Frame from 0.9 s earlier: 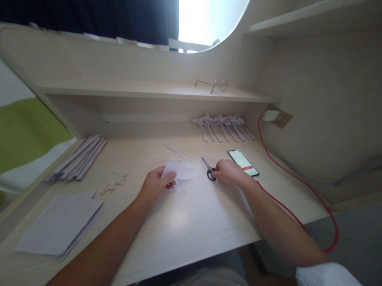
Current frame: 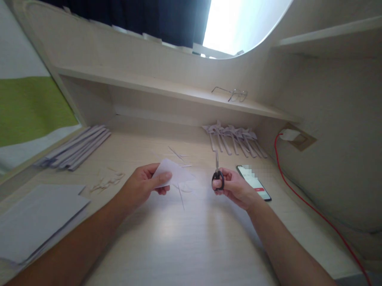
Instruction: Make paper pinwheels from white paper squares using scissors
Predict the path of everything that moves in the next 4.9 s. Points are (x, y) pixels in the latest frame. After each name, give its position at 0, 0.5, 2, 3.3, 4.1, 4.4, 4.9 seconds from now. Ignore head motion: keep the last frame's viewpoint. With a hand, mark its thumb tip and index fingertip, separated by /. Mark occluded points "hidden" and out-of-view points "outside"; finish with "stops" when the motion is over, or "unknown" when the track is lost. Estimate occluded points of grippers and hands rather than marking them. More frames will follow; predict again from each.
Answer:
black-handled scissors: (217, 174) (211, 182) (206, 199) stops
left hand: (174, 176)/(171, 182) (171, 173)/(170, 182) (172, 181)/(167, 189) (172, 177)/(165, 191) (173, 176)/(167, 190) (174, 179)/(169, 191) (175, 180)/(170, 193)
right hand: (212, 188)/(217, 181) (210, 194)/(217, 184) (199, 217)/(210, 213) (198, 217)/(213, 213) (197, 215)/(214, 213) stops

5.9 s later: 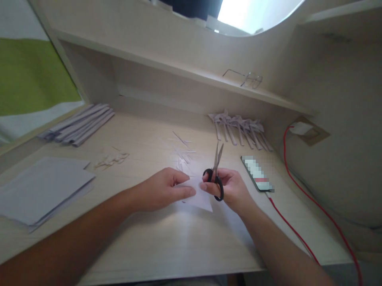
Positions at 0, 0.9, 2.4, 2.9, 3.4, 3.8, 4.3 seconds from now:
white paper square: (198, 194) (200, 185) (191, 166) (193, 173) (195, 180) (194, 185) (196, 182)
black-handled scissors: (215, 173) (227, 170) (223, 173) (222, 177) (224, 179) stops
left hand: (196, 191)/(186, 201) (193, 171)/(191, 182) (190, 168)/(192, 170) (192, 168)/(189, 178) (193, 170)/(192, 183) (199, 175)/(195, 181) (196, 175)/(195, 174)
right hand: (200, 186)/(204, 182) (207, 177)/(213, 179) (226, 183)/(230, 189) (229, 172)/(227, 174) (214, 176)/(208, 178) (205, 185)/(206, 190) (206, 184)/(208, 189)

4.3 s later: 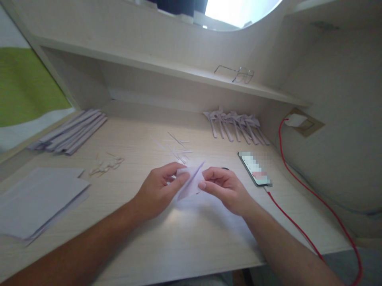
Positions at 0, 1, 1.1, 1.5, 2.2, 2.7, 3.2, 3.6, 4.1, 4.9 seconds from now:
white paper square: (191, 183) (193, 171) (193, 171) (193, 175) (197, 221) (200, 239) (189, 171) (182, 147) (182, 116) (186, 125)
black-handled scissors: (216, 170) (216, 170) (216, 170) (216, 170) (216, 170) (216, 170) (230, 169) (221, 171) (221, 145) (202, 163)
left hand: (190, 176)/(191, 175) (178, 165)/(178, 161) (178, 165)/(178, 161) (181, 167)/(182, 157) (181, 235)/(185, 224) (185, 236)/(182, 204) (193, 167)/(188, 167) (188, 146)/(182, 145) (188, 113)/(183, 119) (185, 126)/(179, 131)
right hand: (200, 184)/(204, 189) (217, 163)/(212, 165) (217, 162)/(211, 163) (211, 188)/(202, 173) (214, 238)/(204, 238) (229, 253)/(215, 259) (228, 176)/(219, 169) (227, 175)/(227, 177) (214, 155)/(217, 160) (194, 178)/(199, 179)

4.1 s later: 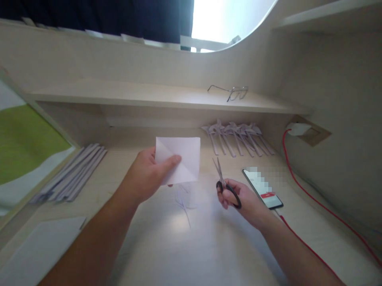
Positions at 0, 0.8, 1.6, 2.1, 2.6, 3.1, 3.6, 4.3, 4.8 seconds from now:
white paper square: (178, 160) (184, 168) (186, 170) (186, 169) (184, 168) (183, 169) (185, 170) (188, 172) (189, 172)
black-handled scissors: (223, 184) (206, 210) (207, 210) (207, 210) (207, 209) stops
left hand: (184, 158)/(181, 160) (183, 169)/(178, 176) (183, 172)/(179, 179) (183, 172)/(181, 178) (179, 168)/(179, 178) (179, 169)/(178, 180) (181, 171)/(180, 181) (184, 172)/(181, 184) (184, 172)/(181, 184)
right hand: (217, 194)/(222, 194) (198, 226)/(204, 219) (200, 223)/(205, 219) (200, 223)/(205, 218) (199, 222)/(206, 219) (197, 223)/(209, 221) (198, 221)/(209, 221) stops

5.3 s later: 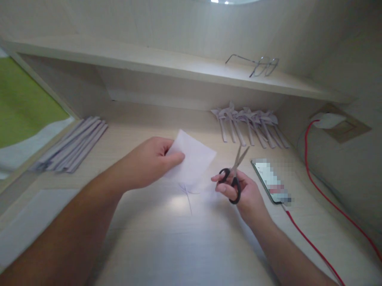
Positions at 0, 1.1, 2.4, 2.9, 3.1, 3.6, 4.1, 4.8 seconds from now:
white paper square: (191, 157) (197, 139) (198, 141) (204, 149) (204, 149) (204, 151) (202, 149) (211, 188)
black-handled scissors: (233, 173) (218, 185) (215, 193) (216, 191) (216, 190) (216, 190) (215, 191) (241, 176)
left hand: (183, 159)/(181, 169) (191, 145)/(179, 160) (190, 146)/(179, 161) (197, 153)/(190, 166) (196, 153)/(190, 166) (197, 154)/(189, 168) (194, 152)/(184, 166) (211, 179)/(198, 180)
right hand: (213, 187)/(218, 180) (209, 196)/(212, 195) (204, 204)/(216, 206) (204, 202)/(214, 204) (205, 202)/(217, 206) (205, 201)/(217, 205) (203, 202)/(215, 205) (220, 184)/(225, 186)

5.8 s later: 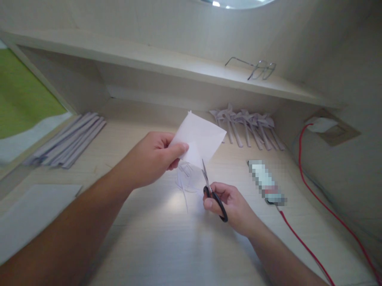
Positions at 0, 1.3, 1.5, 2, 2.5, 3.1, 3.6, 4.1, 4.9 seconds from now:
white paper square: (198, 141) (202, 147) (201, 146) (201, 147) (200, 148) (178, 139) (214, 169) (194, 134) (197, 138)
black-handled scissors: (210, 191) (212, 188) (212, 187) (213, 187) (213, 186) (220, 180) (246, 173) (213, 187) (212, 194)
left hand: (189, 147)/(176, 164) (193, 154)/(179, 169) (193, 153)/(179, 169) (193, 155)/(180, 170) (193, 155)/(180, 170) (169, 145)/(172, 146) (207, 173)/(203, 180) (187, 143)/(178, 157) (188, 147)/(180, 160)
right hand: (200, 202)/(206, 203) (202, 198)/(211, 204) (202, 197)/(213, 204) (203, 198)/(213, 205) (202, 196)/(214, 204) (204, 193)/(209, 188) (222, 179)/(223, 178) (204, 196)/(205, 195) (202, 206)/(207, 207)

